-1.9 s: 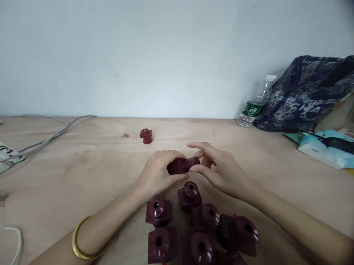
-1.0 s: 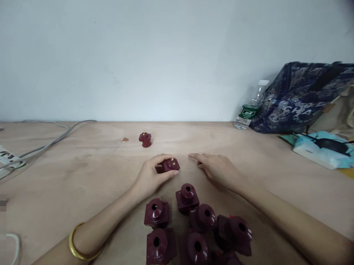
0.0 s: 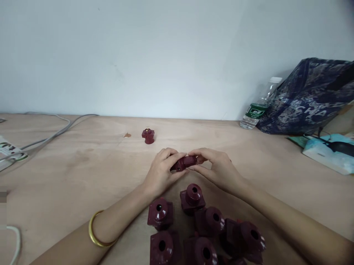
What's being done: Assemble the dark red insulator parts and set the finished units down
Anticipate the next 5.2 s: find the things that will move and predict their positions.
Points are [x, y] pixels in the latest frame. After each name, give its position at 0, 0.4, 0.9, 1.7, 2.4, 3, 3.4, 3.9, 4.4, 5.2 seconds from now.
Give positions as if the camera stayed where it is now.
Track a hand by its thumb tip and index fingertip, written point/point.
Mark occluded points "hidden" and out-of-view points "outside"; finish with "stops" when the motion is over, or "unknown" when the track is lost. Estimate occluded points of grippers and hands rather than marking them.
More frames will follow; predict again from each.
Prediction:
dark red socket base: [178, 164] [178, 165] [173, 164] [166, 194] stops
dark red socket base: [148, 135] [148, 135] [148, 135] [148, 135] [181, 153] [181, 158] [188, 164] [193, 177] [188, 159] [166, 141]
dark red socket base: [192, 202] [192, 202] [192, 202] [192, 202] [192, 202] [192, 202] [192, 202] [192, 202] [192, 202] [185, 169]
dark red round cap: [190, 160] [191, 162] [181, 161] [165, 185] stops
dark red round cap: hidden [230, 160] [227, 161] [223, 162] [196, 151] [195, 158] [191, 156] [198, 169] [203, 152] hidden
dark red round cap: [194, 192] [194, 192] [194, 192] [194, 192] [194, 192] [194, 192] [194, 192] [194, 192] [194, 192] [196, 161]
left hand: [188, 169]/[188, 154] [188, 171]/[187, 156] [183, 171]/[181, 163] [154, 197]/[178, 172] [191, 164]/[189, 150] [193, 170]/[191, 156] [193, 171]/[193, 159] [180, 144]/[191, 159] [193, 164]/[194, 157] [178, 146]/[174, 135]
right hand: [191, 166]/[188, 157] [189, 167]/[190, 160] [200, 153]/[199, 155] [229, 165]/[218, 166] [201, 157]/[191, 147] [197, 165]/[192, 155] [208, 146]/[210, 152] [194, 170]/[192, 168] [202, 155]/[198, 153] [197, 159]/[194, 163]

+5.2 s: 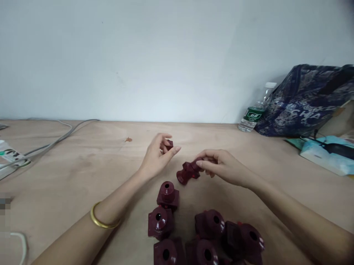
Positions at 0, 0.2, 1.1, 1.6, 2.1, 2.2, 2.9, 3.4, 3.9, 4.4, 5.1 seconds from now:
dark red socket base: [168, 198] [168, 198] [171, 191] [185, 186] [156, 149] [160, 146] [163, 138] stops
dark red socket base: [168, 146] [177, 137] stops
dark red socket base: [186, 173] [181, 161] [172, 154] [175, 150] stops
dark red socket base: [207, 225] [207, 225] [207, 225] [207, 225] [207, 225] [207, 225] [181, 171] [159, 152] [153, 139] stops
dark red socket base: [199, 253] [199, 253] [199, 253] [199, 253] [199, 253] [199, 253] [199, 253] [199, 253] [193, 208] [176, 174] [172, 152]
dark red round cap: [167, 189] [167, 189] [175, 174] [205, 156] [204, 169] [207, 160] stops
dark red round cap: [197, 165] [194, 161] [204, 157] [209, 155] stops
dark red round cap: [215, 221] [215, 221] [215, 221] [215, 221] [215, 221] [215, 221] [194, 169] [200, 169] hidden hidden [216, 164]
dark red round cap: [207, 253] [207, 253] [207, 253] [207, 253] [207, 253] [207, 253] [207, 253] [207, 253] [201, 192] [203, 159] [208, 167]
left hand: [179, 150]/[175, 140] [194, 169]/[193, 160] [177, 149]/[178, 154] [196, 189]/[192, 180] [160, 155]/[152, 143] [163, 155]/[154, 138] [193, 184]/[191, 172] [163, 155]/[158, 145] [187, 164]/[189, 167] [189, 179]/[184, 168] [171, 156]/[168, 142]
right hand: [198, 163]/[195, 166] [194, 158]/[192, 161] [175, 183]/[172, 177] [206, 162]/[200, 158] [204, 173]/[196, 165] [213, 207]/[201, 186] [195, 172]/[190, 169] [201, 173]/[194, 168] [203, 198]/[198, 194] [203, 166]/[194, 159] [263, 264]/[241, 225]

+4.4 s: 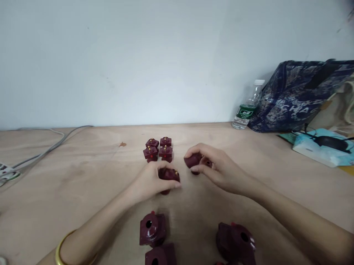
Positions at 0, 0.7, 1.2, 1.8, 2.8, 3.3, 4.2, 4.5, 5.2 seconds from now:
dark red socket base: [169, 177] [164, 156] stops
dark red socket base: [231, 241] [227, 242] [171, 174] [150, 163] [146, 144] stops
dark red socket base: [153, 230] [153, 230] [153, 230] [153, 230] [172, 184] [152, 163] [145, 152] stops
dark red socket base: outside outside outside outside outside outside [169, 207] [174, 194] [164, 190]
dark red round cap: [193, 161] [201, 169] stops
dark red round cap: [243, 239] [240, 237] [185, 171] [191, 175] [191, 171] stops
dark red round cap: [149, 225] [149, 225] [149, 225] [149, 225] [186, 173] [200, 180] hidden hidden [198, 182]
dark red round cap: hidden hidden hidden hidden hidden hidden [189, 191] [188, 185] [202, 171]
left hand: [182, 182]/[177, 171] [163, 159]/[160, 146] [185, 184]/[184, 169] [155, 163]/[152, 156] [184, 186]/[182, 179] [157, 168]/[150, 160] [180, 205]/[183, 197] [183, 205]/[181, 190] [170, 197]/[169, 185]
right hand: [194, 168]/[185, 162] outside/[232, 227] [182, 172]/[181, 171] [189, 180]/[188, 173] [187, 175]/[182, 171] [207, 190]/[195, 181] [195, 193]/[180, 192] [187, 185]/[184, 184] [204, 178]/[195, 178]

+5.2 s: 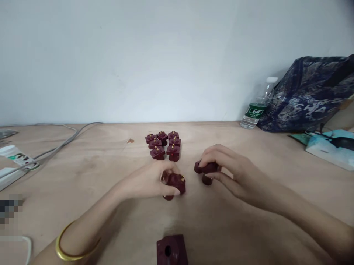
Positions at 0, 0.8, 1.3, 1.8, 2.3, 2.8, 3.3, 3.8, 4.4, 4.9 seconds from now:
dark red socket base: [171, 250] [176, 218] [182, 179] [172, 161] stops
dark red socket base: [174, 185] [157, 158] stops
dark red socket base: hidden hidden hidden hidden hidden [186, 185] [177, 200] [187, 214] [179, 201] [154, 167]
dark red round cap: [168, 250] [187, 199] [196, 177] [212, 189] [224, 193] stops
dark red round cap: [210, 168] [234, 174] stops
dark red round cap: hidden hidden hidden hidden hidden [201, 173] [195, 191] [203, 198] [196, 194] [211, 183]
left hand: [179, 192]/[177, 181] [186, 176]/[185, 183] [191, 188]/[188, 168] [170, 160]/[170, 154] [187, 161]/[191, 165] [201, 181]/[199, 180] [201, 216]/[195, 204] [205, 221]/[202, 219] [193, 222]/[188, 204] [164, 175]/[155, 163]
right hand: [212, 175]/[203, 175] [177, 209]/[177, 207] [196, 180]/[191, 179] [215, 193]/[205, 189] unknown

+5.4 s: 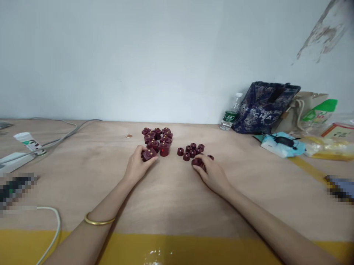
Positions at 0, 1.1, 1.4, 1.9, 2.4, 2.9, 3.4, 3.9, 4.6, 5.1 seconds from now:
dark red socket base: [164, 149] [164, 149] [164, 149] [164, 149] [164, 149] [164, 147] [181, 168] [186, 172] [187, 172] [176, 194]
dark red socket base: [148, 155] [185, 178] [186, 178] [185, 178] [197, 190] [203, 209] stops
dark red round cap: [211, 158] [211, 158] [211, 158] [211, 158] [211, 158] [210, 158] [200, 161] [196, 169] [197, 169] [171, 184]
dark red round cap: [197, 163] [195, 173] [197, 174] [196, 176] [203, 187] [207, 201] stops
left hand: [159, 157]/[153, 153] [188, 179]/[193, 169] [192, 182]/[195, 171] [191, 182]/[190, 171] [210, 208]/[199, 188] [168, 149]/[162, 138] [191, 175]/[187, 162] [191, 178]/[193, 166] [192, 177]/[194, 166] [183, 206]/[179, 178]
right hand: [197, 165]/[195, 158] [194, 175]/[191, 172] [195, 179]/[192, 167] [198, 176]/[198, 183] [211, 159]/[208, 164] [209, 160]/[206, 153] [202, 166]/[198, 157] [196, 172]/[196, 169] [196, 175]/[193, 165] [208, 159]/[206, 149]

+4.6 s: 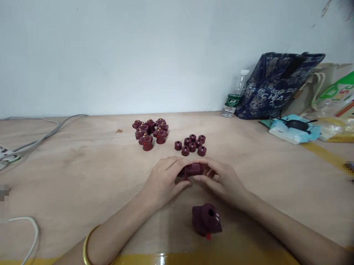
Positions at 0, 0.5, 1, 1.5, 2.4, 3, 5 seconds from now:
dark red socket base: [184, 172] [172, 202] [179, 224] stops
dark red socket base: [146, 142] [146, 142] [145, 141] [175, 167] [181, 174] [182, 174] hidden
dark red round cap: [202, 151] [202, 151] [203, 155] [197, 160] [194, 171] [194, 171] hidden
dark red round cap: [196, 169] [164, 192] [179, 216] stops
left hand: [191, 179]/[193, 166] [180, 220]/[174, 183] [149, 144]/[142, 133] [188, 177]/[182, 161] [189, 179]/[190, 165] [188, 178]/[189, 164] unknown
right hand: [195, 176]/[191, 163] [209, 154]/[206, 143] [206, 158]/[199, 152] [202, 165]/[196, 155] [195, 173]/[192, 168] [193, 175]/[189, 166] [200, 161]/[195, 153]

